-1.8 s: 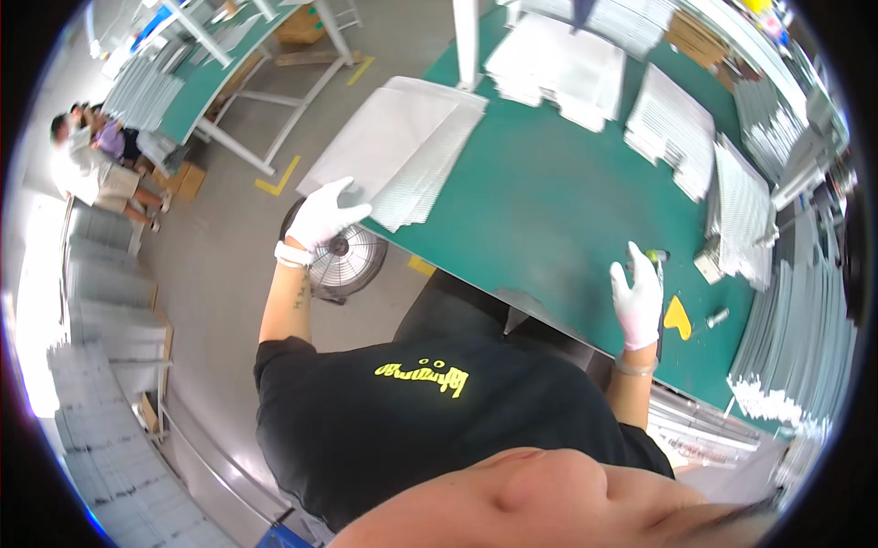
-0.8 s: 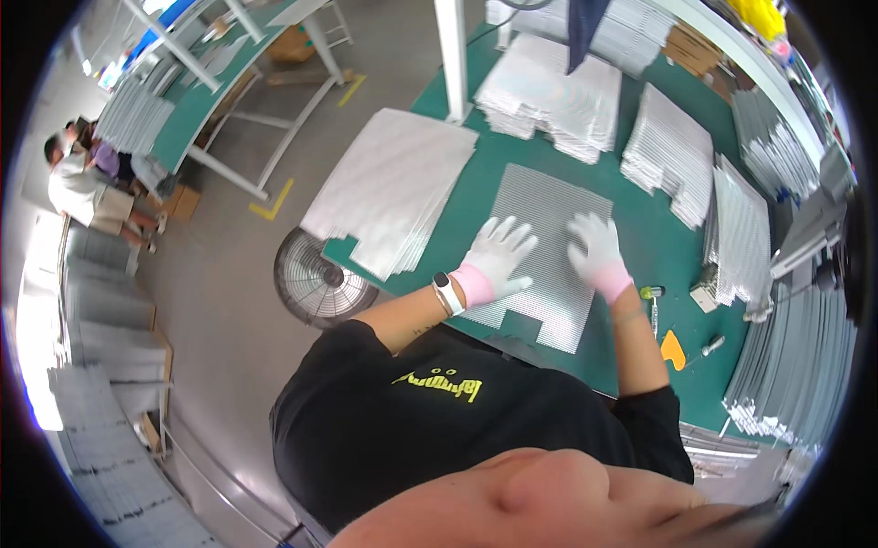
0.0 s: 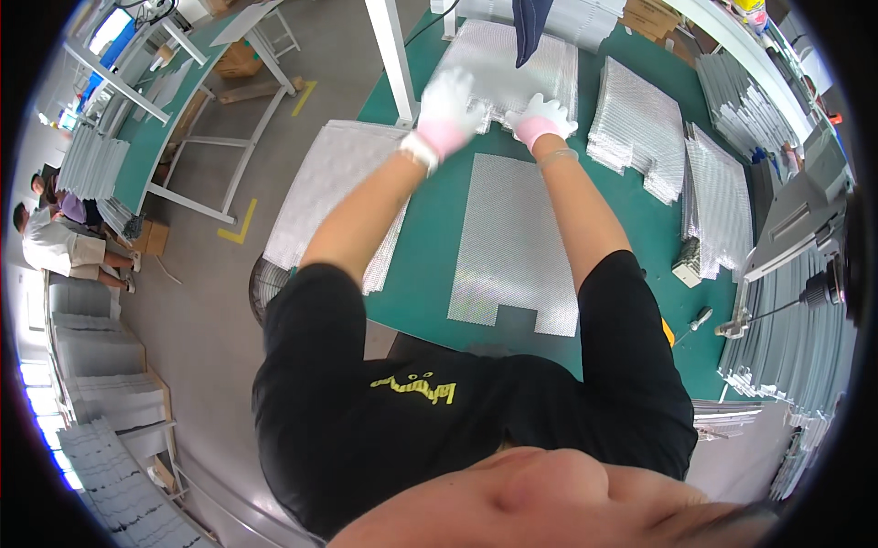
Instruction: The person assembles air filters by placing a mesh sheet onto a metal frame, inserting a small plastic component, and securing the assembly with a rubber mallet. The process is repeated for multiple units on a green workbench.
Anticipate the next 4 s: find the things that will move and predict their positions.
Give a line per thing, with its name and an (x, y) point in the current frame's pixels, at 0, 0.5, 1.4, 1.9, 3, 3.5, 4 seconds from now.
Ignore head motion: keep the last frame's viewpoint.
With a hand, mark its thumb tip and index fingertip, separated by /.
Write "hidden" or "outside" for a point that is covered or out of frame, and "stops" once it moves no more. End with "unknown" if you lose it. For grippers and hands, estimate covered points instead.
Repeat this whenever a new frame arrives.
notched metal mesh sheet: (505, 74) (511, 75) (502, 153) (592, 165) (538, 250) (528, 248) (528, 247)
left hand: (481, 106)/(469, 75) (466, 51)/(461, 38) (443, 126)/(460, 125) (453, 74)/(470, 65) (474, 292)/(465, 255) (472, 280)/(463, 244) (471, 281)/(464, 244)
right hand: (512, 115)/(541, 104) (529, 80)/(546, 71) (582, 188)/(588, 157) (667, 276)/(672, 243) (574, 320)/(584, 301) (568, 307)/(577, 289) (563, 310)/(572, 292)

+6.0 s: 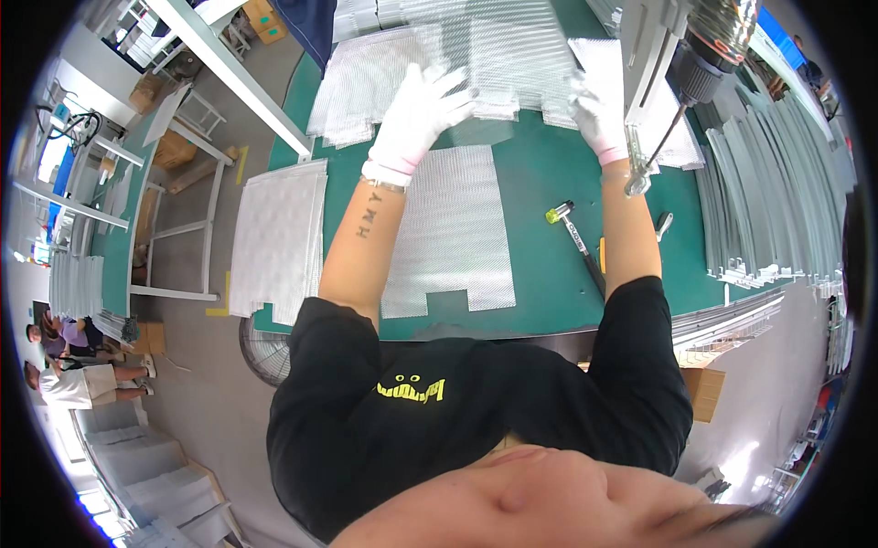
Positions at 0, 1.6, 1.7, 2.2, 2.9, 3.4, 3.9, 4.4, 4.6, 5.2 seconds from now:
notched metal mesh sheet: (510, 55) (439, 231) (437, 232) (438, 231) (437, 232) (437, 232) hidden hidden hidden hidden
notched metal mesh sheet: hidden hidden hidden hidden (493, 82) (425, 193) (433, 218) (435, 232) stops
left hand: (445, 94)/(459, 66) (413, 261)/(393, 230) (413, 261)/(393, 230) (412, 259)/(395, 225) (371, 251)/(356, 226) (337, 249)/(350, 226) (401, 292)/(380, 269) (400, 291)/(380, 268) (399, 290)/(380, 267) (397, 289)/(379, 254)
right hand: (578, 96)/(575, 73) (496, 285)/(508, 248) (496, 286)/(508, 249) (501, 268)/(506, 237) (443, 73)/(449, 44) (518, 248)/(516, 209) (510, 285)/(515, 257) (501, 286)/(506, 259) (501, 286)/(505, 259) (519, 269)/(521, 249)

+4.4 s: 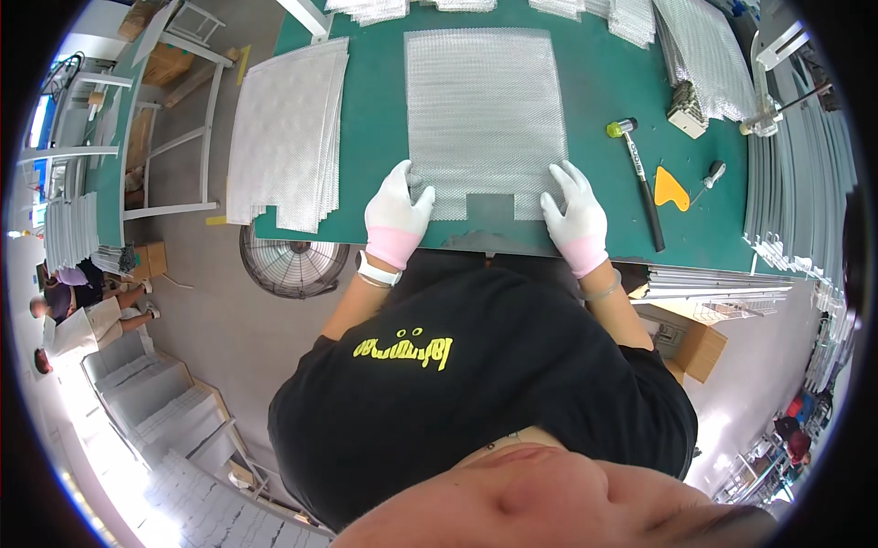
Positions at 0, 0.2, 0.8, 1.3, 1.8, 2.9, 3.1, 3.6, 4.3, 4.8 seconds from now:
notched metal mesh sheet: hidden hidden hidden (697, 44) (640, 58) (476, 101) (498, 119) (491, 116) (487, 118) (493, 153)
left hand: (430, 190)/(406, 162) (428, 190)/(406, 162) (425, 187)/(407, 146) (433, 173)/(417, 133) (615, 104)/(623, 96) (434, 175)/(438, 135) (435, 177)/(420, 133) (454, 171)/(426, 130) (450, 169)/(422, 127) (453, 212)/(445, 165)
right hand: (548, 196)/(556, 167) (547, 196)/(555, 167) (571, 181)/(576, 159) (730, 96)/(747, 100) (630, 137)/(677, 121) (635, 157)/(625, 141) (584, 182)/(612, 126) (549, 173)/(582, 125) (559, 169)/(572, 139) (682, 143)/(687, 133)

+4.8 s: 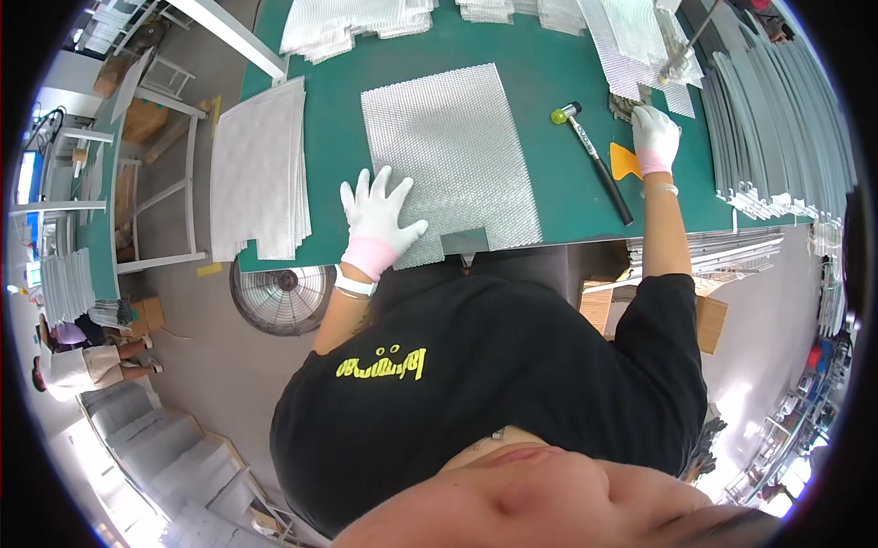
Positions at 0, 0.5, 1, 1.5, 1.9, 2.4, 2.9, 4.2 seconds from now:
small gray plastic latch: hidden hidden (626, 97) (538, 226) (480, 274) (476, 271) stops
left hand: (420, 225)/(406, 181) (422, 249)/(403, 211) (435, 290)/(451, 274) (435, 264)/(446, 267) (439, 266)/(450, 267) (440, 265)/(451, 265) (458, 270)/(466, 274) (434, 284)/(439, 285)
right hand: (633, 117)/(637, 106) (623, 117)/(631, 104) (625, 115)/(631, 109) (538, 224)/(536, 217) (486, 276)/(471, 272) (480, 273)/(470, 267) (478, 264)/(473, 264) (477, 265)/(472, 272)

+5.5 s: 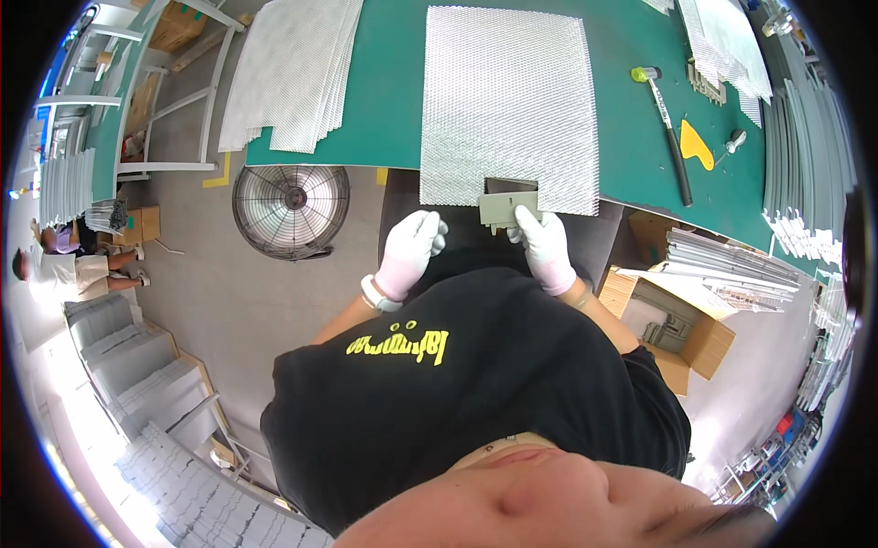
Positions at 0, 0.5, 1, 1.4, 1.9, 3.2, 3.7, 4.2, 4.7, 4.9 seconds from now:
notched metal mesh sheet: (510, 107) (510, 107) (510, 107) (508, 107) (506, 107) (534, 136) (537, 137) (542, 142) (570, 90) (560, 55)
small gray plastic latch: (508, 210) (507, 209) (507, 207) (502, 217) (502, 218) (588, 226) (579, 224) (581, 229) (554, 150) (536, 108)
left hand: (432, 215)/(440, 231) (342, 256)/(334, 245) (494, 204)/(511, 202) (488, 208)/(502, 210) (488, 211)/(502, 213) (575, 195)/(590, 146) (573, 200)/(590, 152) (572, 207)/(591, 160) (548, 182)/(577, 156) (528, 163)/(546, 147)
right hand: (519, 207)/(508, 221) (518, 210)/(505, 217) (532, 201)/(520, 202) (541, 203)/(524, 210) (541, 201)/(525, 211) (587, 211)/(572, 208) (578, 208)/(565, 203) (576, 204)/(564, 200) (627, 276)/(625, 264) (631, 271)/(629, 262)

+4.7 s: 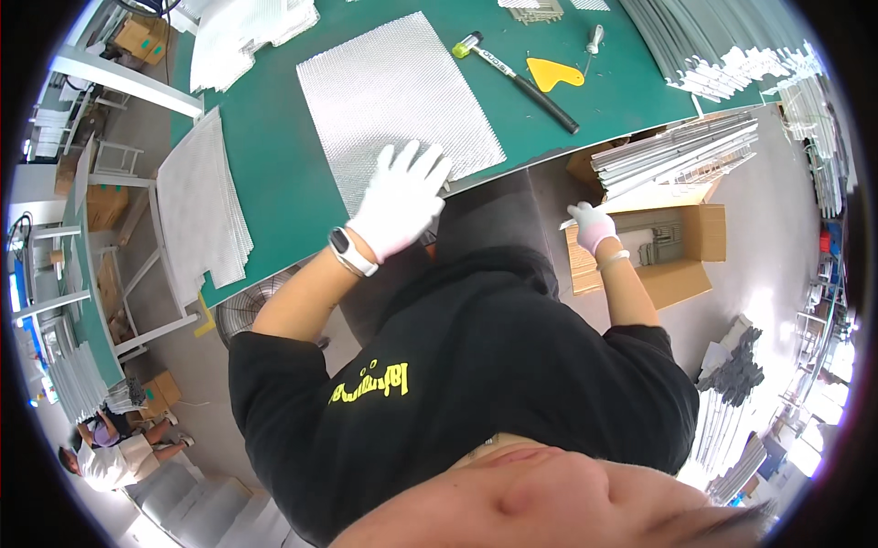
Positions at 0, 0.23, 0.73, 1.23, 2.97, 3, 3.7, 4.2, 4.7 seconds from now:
notched metal mesh sheet: (395, 112) (372, 90) (361, 89) (361, 89) (361, 89) (361, 89) (361, 89) (331, 66) (183, 62)
small gray plastic latch: (404, 173) (368, 151) (368, 157) (368, 157) (368, 157) (368, 157) (368, 157) (355, 153) (260, 260)
long bendable metal frame strip: (652, 196) (647, 190) (484, 181) (452, 307) (477, 282) (477, 284) (505, 290) (482, 299) (434, 305)
left hand: (434, 195)/(445, 159) (408, 190)/(418, 167) (409, 195)/(423, 177) (295, 256)/(323, 252) (471, 113)/(472, 100) (471, 112)/(472, 99) (310, 158)/(320, 146) (295, 170)/(286, 146) (222, 264)/(179, 222)
right hand: (578, 223)/(570, 213) (572, 218)/(566, 212) (488, 253)/(460, 228) (736, 156)/(721, 159) (487, 157)/(484, 123) (486, 158)/(483, 124) (463, 101)/(456, 102) (473, 104)/(467, 102) (466, 103)/(492, 106)

